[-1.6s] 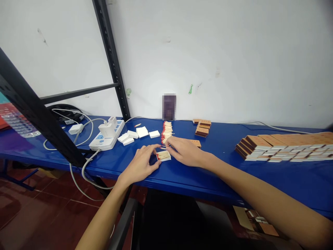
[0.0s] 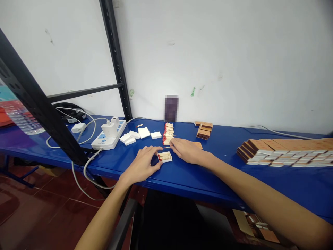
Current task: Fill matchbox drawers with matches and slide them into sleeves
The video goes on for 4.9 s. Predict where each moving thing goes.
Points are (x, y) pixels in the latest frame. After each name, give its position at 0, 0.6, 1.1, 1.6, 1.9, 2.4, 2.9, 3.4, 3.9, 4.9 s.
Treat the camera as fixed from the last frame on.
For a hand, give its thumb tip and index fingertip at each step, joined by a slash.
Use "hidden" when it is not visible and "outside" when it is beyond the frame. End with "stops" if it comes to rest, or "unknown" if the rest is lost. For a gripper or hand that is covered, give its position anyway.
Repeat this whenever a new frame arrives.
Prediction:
red-tipped match: (167, 147) (167, 148) (167, 148) (166, 148) (167, 147) (166, 147) (164, 154) hidden hidden hidden
red-tipped match: hidden hidden hidden hidden hidden hidden hidden (169, 148) (168, 146) (174, 172)
right hand: (172, 145)/(172, 149) (172, 145)/(171, 145) (172, 147)/(174, 150) (170, 150)/(171, 153) (173, 146)/(173, 146) (171, 146)/(170, 148) (169, 151)/(170, 154) (173, 146)/(175, 149) (172, 146)/(173, 148) (169, 165)/(171, 163)

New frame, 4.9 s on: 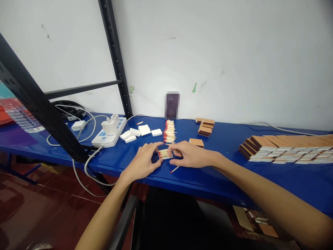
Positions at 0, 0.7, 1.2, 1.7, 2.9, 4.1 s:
brown matchbox sleeve: (197, 142) (197, 142) (193, 147) (189, 151) (171, 160) (240, 152)
left hand: (162, 159)/(165, 145) (163, 158)/(163, 157) (163, 159)/(165, 152) (163, 159)/(166, 148) (167, 166)/(169, 150) (168, 160)/(168, 155)
right hand: (171, 162)/(173, 160) (168, 158)/(170, 160) (175, 142)/(176, 146) (194, 153)/(193, 153) (172, 167)/(173, 160) (237, 161)/(238, 155)

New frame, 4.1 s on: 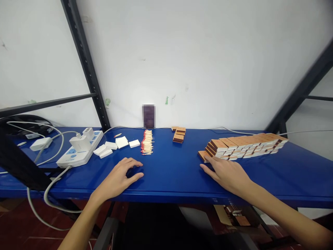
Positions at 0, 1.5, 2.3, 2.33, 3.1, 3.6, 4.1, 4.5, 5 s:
white matchbox drawer: (135, 144) (141, 178) (143, 171) (143, 171) (143, 171) (147, 172) (143, 166) stops
brown matchbox sleeve: (178, 138) (176, 140) (170, 147) stops
red-tipped match: (147, 154) (147, 154) (150, 156) (150, 155) (142, 170) hidden hidden hidden hidden
red-tipped match: hidden hidden hidden hidden hidden (147, 155) (148, 156) (151, 158) (143, 167)
left hand: (143, 173)/(144, 167) (138, 184)/(140, 176) (143, 176)/(143, 161) (143, 175)/(142, 160) (130, 166)/(140, 162) (144, 177)/(149, 165) (142, 172)/(143, 164) (142, 171)/(141, 162) (139, 172)/(144, 163)
right hand: (204, 164)/(205, 158) (167, 151)/(163, 151) (155, 154)/(157, 157) (156, 154)/(157, 157) (153, 154)/(153, 153) (152, 153)/(153, 156) (152, 151)/(154, 154) (153, 151)/(154, 154) (149, 164)/(149, 165)

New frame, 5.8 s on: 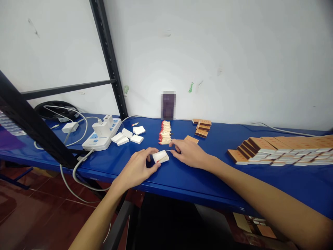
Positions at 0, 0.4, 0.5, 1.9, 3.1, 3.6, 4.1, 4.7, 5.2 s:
left hand: (160, 163)/(160, 153) (160, 164)/(161, 155) (160, 164)/(161, 154) (156, 161)/(165, 154) (158, 164)/(163, 151) (157, 163)/(160, 146) stops
right hand: (172, 150)/(171, 150) (170, 145)/(170, 147) (170, 145)/(169, 147) (172, 147)/(174, 150) (167, 143)/(167, 146) (167, 146)/(170, 150) (167, 144)/(166, 146) stops

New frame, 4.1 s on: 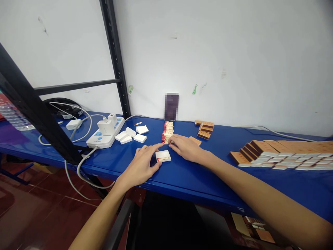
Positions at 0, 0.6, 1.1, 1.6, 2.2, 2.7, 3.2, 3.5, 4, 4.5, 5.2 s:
red-tipped match: (166, 144) (167, 144) (167, 145) (168, 148) (164, 157) hidden hidden hidden hidden hidden hidden
right hand: (170, 144)/(169, 145) (170, 145)/(168, 145) (171, 145)/(170, 147) (172, 147)/(173, 151) (167, 157)/(168, 158) (174, 147)/(172, 147) (171, 147)/(170, 148) (170, 146)/(168, 147) (171, 148)/(170, 149) (172, 150)/(171, 152) (171, 148)/(172, 152)

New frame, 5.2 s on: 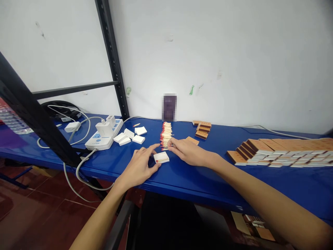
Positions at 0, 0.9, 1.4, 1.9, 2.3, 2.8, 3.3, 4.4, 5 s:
red-tipped match: (164, 149) (165, 148) (165, 148) (165, 148) (165, 150) (161, 158) hidden hidden hidden
red-tipped match: hidden hidden hidden hidden hidden hidden (164, 147) (164, 151) (159, 157)
left hand: (160, 163)/(162, 145) (160, 164)/(164, 147) (160, 164)/(164, 147) (160, 164)/(164, 147) (160, 164)/(164, 147) (160, 163)/(162, 145) (160, 163)/(163, 146) (159, 162)/(165, 158) (159, 163)/(161, 146)
right hand: (169, 148)/(170, 152) (169, 146)/(168, 149) (169, 147)/(167, 148) (169, 148)/(168, 149) (169, 149)/(168, 151) (165, 154)/(165, 155) (167, 146)/(164, 147) (169, 149)/(171, 153) (163, 156)/(163, 157)

